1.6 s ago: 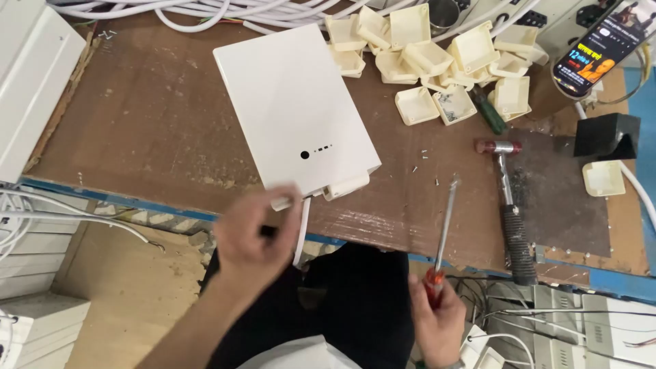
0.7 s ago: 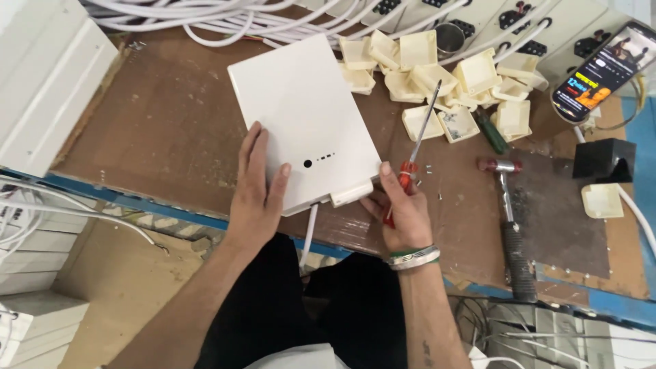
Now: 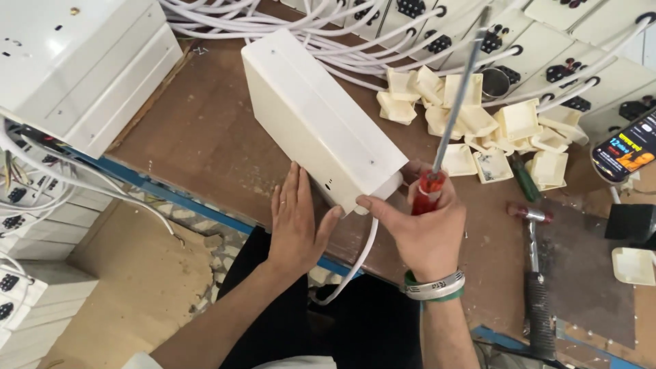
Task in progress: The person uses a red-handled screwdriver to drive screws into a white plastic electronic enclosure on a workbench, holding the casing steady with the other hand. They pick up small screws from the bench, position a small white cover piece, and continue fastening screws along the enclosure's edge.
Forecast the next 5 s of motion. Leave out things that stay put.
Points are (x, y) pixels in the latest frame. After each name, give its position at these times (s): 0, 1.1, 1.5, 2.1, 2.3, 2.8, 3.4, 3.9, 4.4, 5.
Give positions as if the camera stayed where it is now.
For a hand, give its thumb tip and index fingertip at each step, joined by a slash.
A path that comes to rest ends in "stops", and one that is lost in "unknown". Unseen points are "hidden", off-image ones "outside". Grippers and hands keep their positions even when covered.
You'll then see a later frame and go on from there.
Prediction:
white electronic enclosure with cable: (322, 121) (315, 132) (315, 132) (315, 132) (315, 132) (309, 123) (319, 127) stops
red-handled screwdriver: (437, 169) (462, 283) (462, 259) (456, 271) (465, 272) (462, 263) (483, 267) (481, 269) (479, 270) (476, 266)
small square white cover: (384, 190) (373, 198) (373, 198) (373, 198) (373, 198) (373, 197) hidden hidden hidden hidden
left hand: (337, 211)/(298, 169) (389, 247)/(390, 242) (419, 215)/(432, 210) (407, 213)/(423, 217) (427, 257)/(420, 240) (407, 157)/(396, 158) (426, 213)/(414, 205) (414, 208)/(426, 192) (412, 212)/(414, 207) (412, 211)/(411, 206)
right hand: (364, 199)/(404, 177) (459, 306)/(476, 290) (476, 279)/(474, 281) (483, 297)/(476, 278) (479, 297)/(479, 276) (494, 284)/(466, 275) (485, 287)/(503, 262) (495, 294)/(512, 272) (496, 297)/(508, 275) (487, 295)/(506, 267)

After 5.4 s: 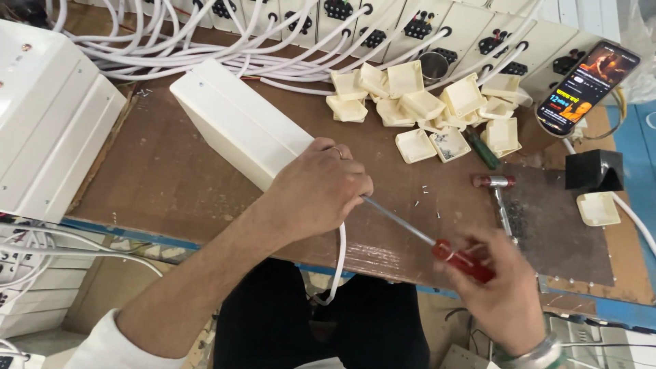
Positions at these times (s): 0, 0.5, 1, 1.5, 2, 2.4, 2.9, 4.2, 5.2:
red-handled screwdriver: (429, 241) (422, 244) (415, 251) (427, 248) (422, 247) (424, 248) (423, 255) (455, 282) (487, 252)
small square white cover: hidden hidden (321, 200) (323, 203) (319, 205) (321, 204) (320, 206) (334, 217) (415, 266)
left hand: (356, 201)/(356, 198) (353, 202)/(360, 186) (352, 263)/(346, 247) (334, 200)/(328, 197) (334, 201)/(328, 203) (335, 202)/(330, 204) (333, 201)/(331, 202) (347, 217)/(350, 217) (412, 268)/(417, 257)
right hand: (447, 264)/(459, 238) (450, 262)/(452, 253) (430, 280)/(435, 253) (439, 266)/(439, 244) (429, 268)/(442, 246) (428, 267)/(436, 252) (459, 255)/(434, 275) (459, 293)/(463, 284) (422, 284)/(435, 243)

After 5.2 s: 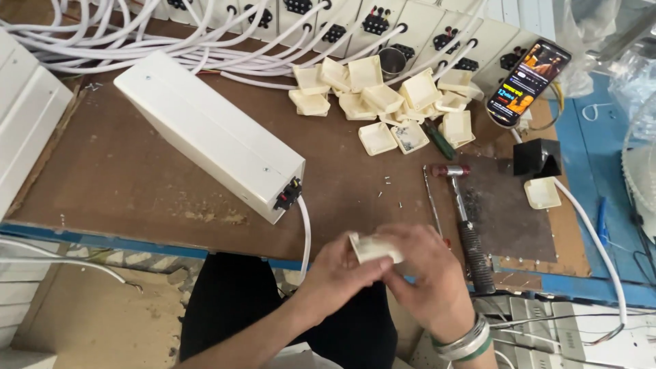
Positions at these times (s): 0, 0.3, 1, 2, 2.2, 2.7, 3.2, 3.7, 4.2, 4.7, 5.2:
small square white cover: (375, 250) (390, 257) (375, 260) (365, 262) (364, 264) (367, 257) (362, 254) (396, 239) (375, 242) (434, 230) (585, 198)
left hand: (374, 253)/(381, 244) (388, 297)/(383, 224) (366, 298)/(368, 229) (342, 266)/(347, 244) (340, 263)/(348, 254) (343, 260)/(351, 249) (339, 259)/(344, 249) (343, 266)/(351, 250) (355, 268)/(364, 265) (346, 275)/(355, 269) (319, 276)/(327, 274)
right hand: (383, 268)/(393, 227) (393, 285)/(387, 268) (375, 287)/(369, 270) (373, 278)/(376, 255) (379, 270)/(374, 251) (394, 256)/(379, 241) (376, 261)/(374, 241) (416, 252)/(401, 244) (396, 256)/(380, 252) (446, 247)/(439, 235) (607, 204)/(596, 204)

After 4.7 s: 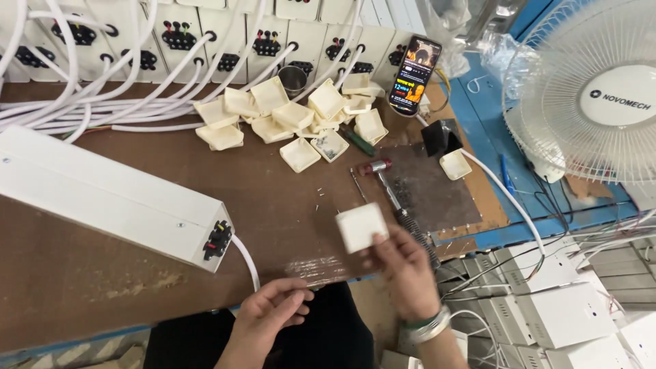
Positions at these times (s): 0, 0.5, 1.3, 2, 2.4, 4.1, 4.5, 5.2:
white electronic enclosure with cable: (102, 198) (102, 198) (102, 198) (102, 198) (102, 198) (102, 198) (102, 198) (90, 185)
small square white cover: (363, 228) (481, 157) (459, 137) stops
small square white cover: (299, 155) (299, 155) (299, 155) (299, 271) (288, 239) (237, 238) (237, 238) (254, 237)
left hand: (297, 296)/(305, 286) (273, 306)/(282, 300) (301, 302)/(308, 297) (286, 287)/(292, 275) (285, 249)/(275, 228) (29, 327)/(44, 268) (257, 293)/(262, 268) (203, 245)/(92, 227)
right hand: (378, 239)/(370, 229) (497, 158)/(490, 159) (307, 171)/(312, 149) (307, 281)/(299, 271) (332, 219)/(338, 208) unknown

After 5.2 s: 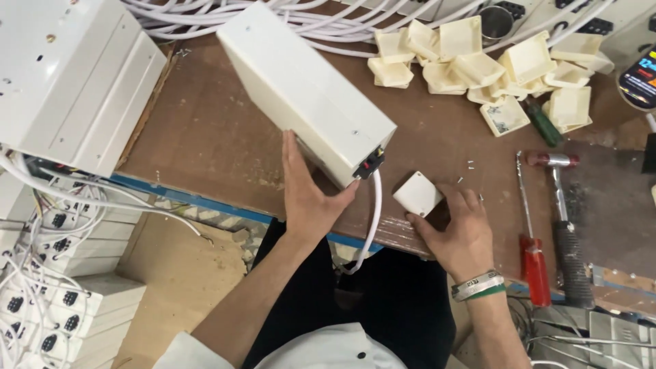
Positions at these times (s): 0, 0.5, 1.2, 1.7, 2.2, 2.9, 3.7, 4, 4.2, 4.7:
white electronic enclosure with cable: (305, 94) (313, 79) (308, 78) stops
small square white cover: (418, 195) (419, 186) (415, 198) (424, 182) (440, 177) stops
small silver screw: (481, 198) (481, 198) (481, 198) (489, 198) (450, 228) (423, 224) (428, 224) (425, 225) (426, 225) hidden
left hand: (357, 182)/(285, 132) (362, 178)/(302, 134) (422, 217)/(412, 187) (423, 234)/(398, 180) (439, 236)/(443, 217) (417, 226)/(425, 225) (419, 227)/(431, 222) (420, 228)/(432, 222) (419, 228)/(430, 223) (418, 226)/(426, 223)
right hand: (412, 217)/(438, 184) (408, 210)/(443, 183) (484, 212)/(498, 199) (490, 202)/(499, 203) (462, 235)/(450, 234) (484, 240)/(498, 234) (451, 248)/(458, 240) (453, 247)/(460, 239) (455, 247)/(462, 238) (516, 242)/(541, 228)

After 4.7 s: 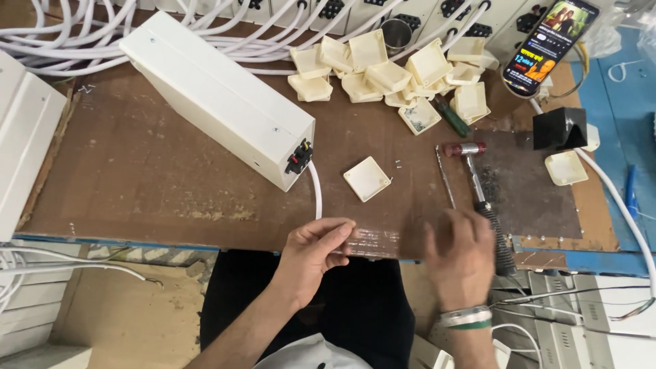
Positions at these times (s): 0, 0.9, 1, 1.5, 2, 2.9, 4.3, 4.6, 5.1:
small silver screw: hidden hidden hidden hidden hidden hidden (437, 150) (428, 191) hidden
left hand: (343, 229)/(351, 225) (386, 221)/(385, 215) (386, 219)/(384, 214) (384, 215)/(382, 209) (384, 213)/(382, 206) (385, 213)/(382, 206) (384, 213)/(383, 207) (382, 216)/(383, 209) (378, 232)/(376, 227)
right hand: (429, 226)/(446, 211) (430, 137)/(432, 130) (424, 123)/(425, 117) (432, 110)/(429, 105) (434, 111)/(431, 108) (411, 120)/(409, 111) (436, 160)/(438, 146) (431, 197)/(427, 187) (422, 212)/(431, 201)

